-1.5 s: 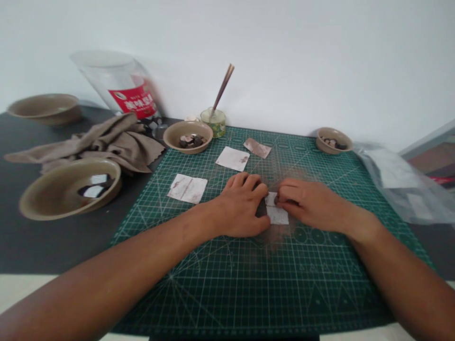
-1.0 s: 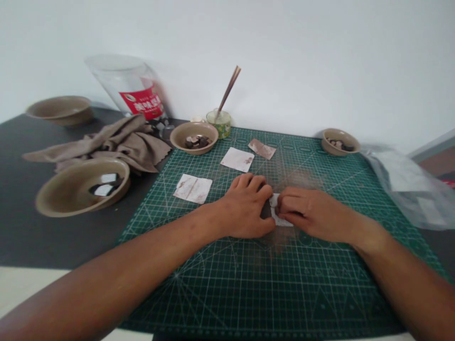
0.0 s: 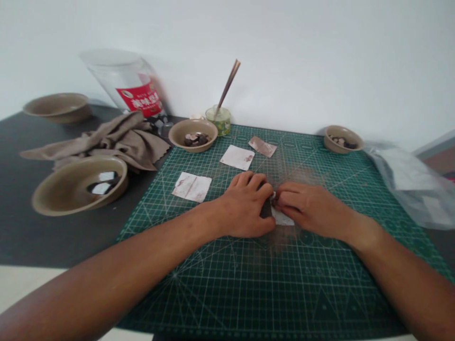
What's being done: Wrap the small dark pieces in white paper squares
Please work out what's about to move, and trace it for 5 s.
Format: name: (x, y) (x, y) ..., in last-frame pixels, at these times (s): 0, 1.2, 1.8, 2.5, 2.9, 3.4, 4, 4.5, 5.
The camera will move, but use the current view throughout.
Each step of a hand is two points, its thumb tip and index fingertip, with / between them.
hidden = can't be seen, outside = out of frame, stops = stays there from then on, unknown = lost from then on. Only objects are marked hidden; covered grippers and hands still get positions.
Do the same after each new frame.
small dark piece: (274, 201) (286, 216) (287, 211) (281, 211) (279, 212) (278, 211) (277, 217) (276, 204) (286, 213)
right hand: (284, 208)/(284, 213) (285, 215)/(288, 221) (286, 214)/(290, 219) (285, 211)/(286, 217) (286, 219)/(287, 224) (286, 218)/(285, 223) (284, 219)/(285, 223) (284, 210)/(283, 216) (287, 215)/(288, 221)

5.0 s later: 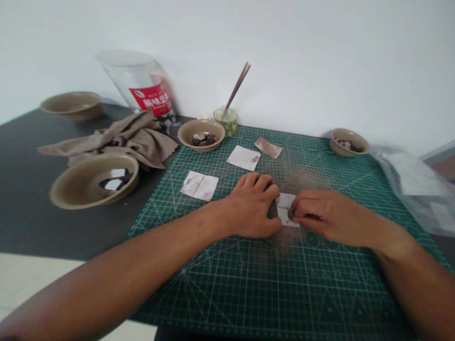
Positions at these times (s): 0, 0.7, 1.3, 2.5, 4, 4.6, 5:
small dark piece: (291, 214) (286, 215) (286, 207) (283, 211) (290, 214) (288, 202) (292, 213)

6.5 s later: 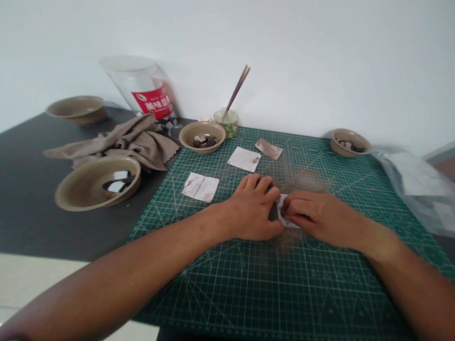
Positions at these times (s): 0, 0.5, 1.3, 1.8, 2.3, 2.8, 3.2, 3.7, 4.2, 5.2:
small dark piece: (283, 211) (281, 200) (286, 200) (288, 218) (281, 205) (291, 201) (289, 210) (281, 199) (290, 209) (289, 201)
right hand: (290, 214)/(290, 220) (289, 208)/(287, 213) (292, 211)/(292, 215) (292, 217)/(293, 223) (290, 211)/(290, 216) (292, 209)/(292, 214) (291, 211)/(292, 216) (289, 207)/(289, 210) (290, 211)/(292, 216) (291, 208)/(292, 214)

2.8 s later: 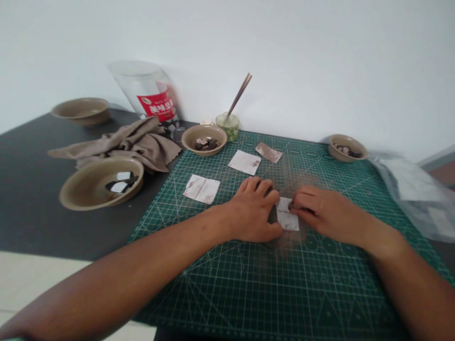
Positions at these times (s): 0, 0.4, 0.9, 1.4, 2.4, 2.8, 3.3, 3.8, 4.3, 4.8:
small dark piece: (291, 206) (289, 214) (281, 203) (290, 213) (289, 205) (292, 217) (282, 204) (292, 223) (283, 203) (288, 223)
right hand: (292, 213)/(292, 218) (291, 215)/(292, 220) (289, 211)/(289, 214) (290, 215)/(292, 220) (291, 213)/(291, 218) (293, 218)/(294, 224) (291, 212)/(291, 216) (292, 221)/(295, 226) (290, 212)/(293, 216) (290, 222)/(292, 227)

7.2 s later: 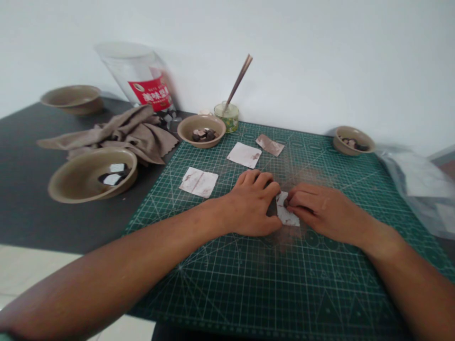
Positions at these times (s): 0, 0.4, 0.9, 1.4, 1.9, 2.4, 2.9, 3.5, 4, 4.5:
small dark piece: (287, 203) (282, 202) (282, 207) (284, 198) (291, 208) (284, 213) (281, 204) (293, 205) (284, 213) (287, 198)

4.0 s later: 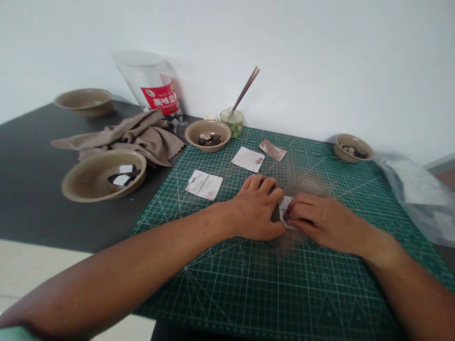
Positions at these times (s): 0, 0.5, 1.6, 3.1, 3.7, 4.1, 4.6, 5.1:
small dark piece: (286, 216) (289, 201) (289, 201) (287, 200) (288, 216) (284, 218) (288, 203) (293, 204)

